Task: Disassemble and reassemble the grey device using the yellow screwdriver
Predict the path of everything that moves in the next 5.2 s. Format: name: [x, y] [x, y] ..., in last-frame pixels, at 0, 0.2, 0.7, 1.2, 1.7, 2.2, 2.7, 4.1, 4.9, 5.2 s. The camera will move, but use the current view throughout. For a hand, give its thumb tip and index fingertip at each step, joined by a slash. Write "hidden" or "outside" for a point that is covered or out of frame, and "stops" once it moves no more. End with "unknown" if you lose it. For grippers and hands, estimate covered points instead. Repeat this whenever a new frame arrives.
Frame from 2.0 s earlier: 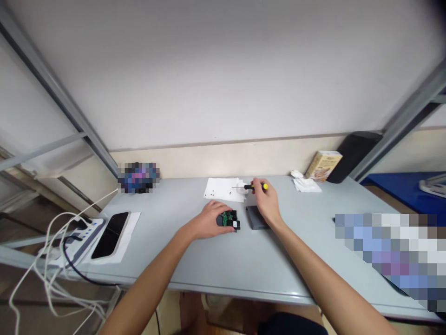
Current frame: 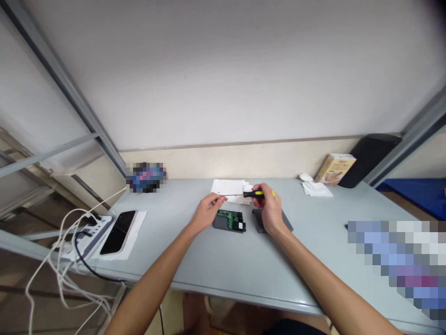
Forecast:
left hand: [224, 198]/[227, 202] [223, 198]/[226, 203] [225, 202]/[227, 206] [224, 202]/[226, 206] [225, 203]/[226, 207] [224, 203]/[226, 207] [225, 203]/[226, 208] [227, 205]/[230, 208] [238, 225]/[240, 207] [238, 232]/[241, 209]
right hand: [262, 183]/[254, 191] [262, 182]/[254, 191] [263, 181]/[256, 192] [265, 181]/[258, 191] [263, 181]/[256, 191] [264, 181]/[257, 192] [264, 182]/[257, 192] [265, 181]/[259, 192] [264, 181]/[262, 184] [265, 181]/[264, 185]

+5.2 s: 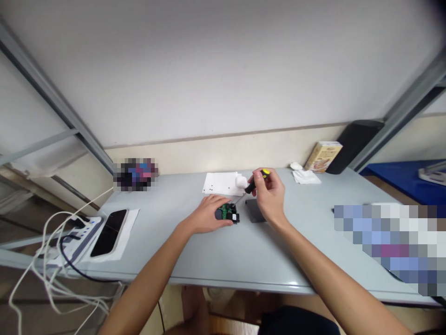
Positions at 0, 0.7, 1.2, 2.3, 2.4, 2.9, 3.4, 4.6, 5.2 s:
yellow and black screwdriver: [252, 185] [248, 189] [243, 190] [242, 191] [242, 190] [243, 188] [242, 188] [250, 184] [249, 185]
left hand: [232, 224]/[234, 201] [232, 225]/[234, 206] [232, 225]/[235, 206] [234, 222]/[233, 207] [234, 222]/[231, 207] [234, 221]/[231, 208] [234, 222]/[232, 209] [229, 210]/[230, 210] [231, 211]/[231, 211]
right hand: [256, 171]/[255, 176] [246, 177]/[246, 181] [240, 182]/[241, 184] [234, 185]/[243, 188] [233, 184]/[242, 187] [237, 182]/[239, 183] [237, 181]/[240, 183] [248, 174]/[249, 177] [248, 173]/[249, 178]

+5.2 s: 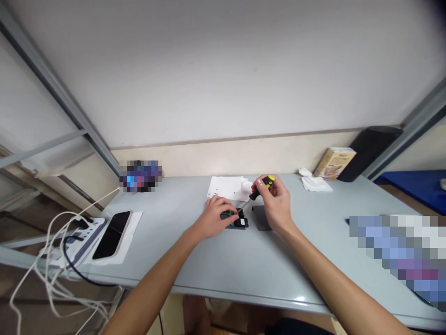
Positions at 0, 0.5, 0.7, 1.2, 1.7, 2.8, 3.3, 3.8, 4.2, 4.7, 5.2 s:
yellow and black screwdriver: [258, 191] [259, 191] [259, 190] [260, 191] [260, 189] [258, 189] [251, 193] [249, 195] [247, 195] [245, 196] [250, 196]
left hand: [237, 217]/[237, 216] [235, 215]/[236, 215] [235, 214]/[236, 215] [237, 216]/[236, 216] [236, 213]/[236, 214] [236, 215]/[238, 208] [239, 229]/[243, 210] [240, 230]/[243, 213] [240, 229]/[238, 218] stops
right hand: [257, 179]/[258, 183] [258, 179]/[258, 183] [258, 179]/[258, 183] [260, 178]/[259, 182] [262, 177]/[261, 180] [257, 178]/[259, 181] [246, 186]/[249, 187] [243, 188]/[246, 189] [242, 188]/[244, 188] [243, 195]/[236, 190] [246, 187]/[244, 182]

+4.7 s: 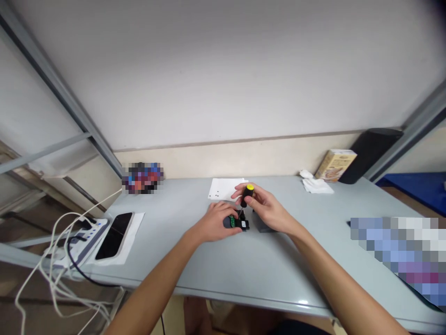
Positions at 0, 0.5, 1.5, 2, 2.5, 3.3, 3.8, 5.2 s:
yellow and black screwdriver: [246, 198] [252, 198] stops
right hand: [245, 196]/[237, 192] [247, 188]/[245, 184] [259, 181]/[258, 187] [265, 177]/[258, 183] [263, 177]/[261, 187] [265, 177]/[258, 186] [258, 186]/[262, 189] [258, 184]/[259, 190]

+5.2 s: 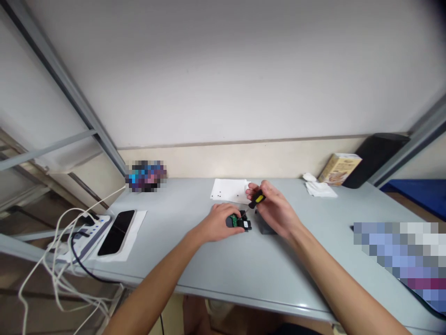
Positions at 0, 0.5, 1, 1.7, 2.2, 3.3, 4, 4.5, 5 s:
right hand: [262, 185]/[262, 191] [262, 184]/[261, 190] [267, 181]/[259, 183] [259, 183]/[255, 190] [267, 180]/[252, 187] [257, 184]/[258, 192] [256, 184]/[255, 187] [251, 191]/[251, 190] [258, 187]/[261, 194]

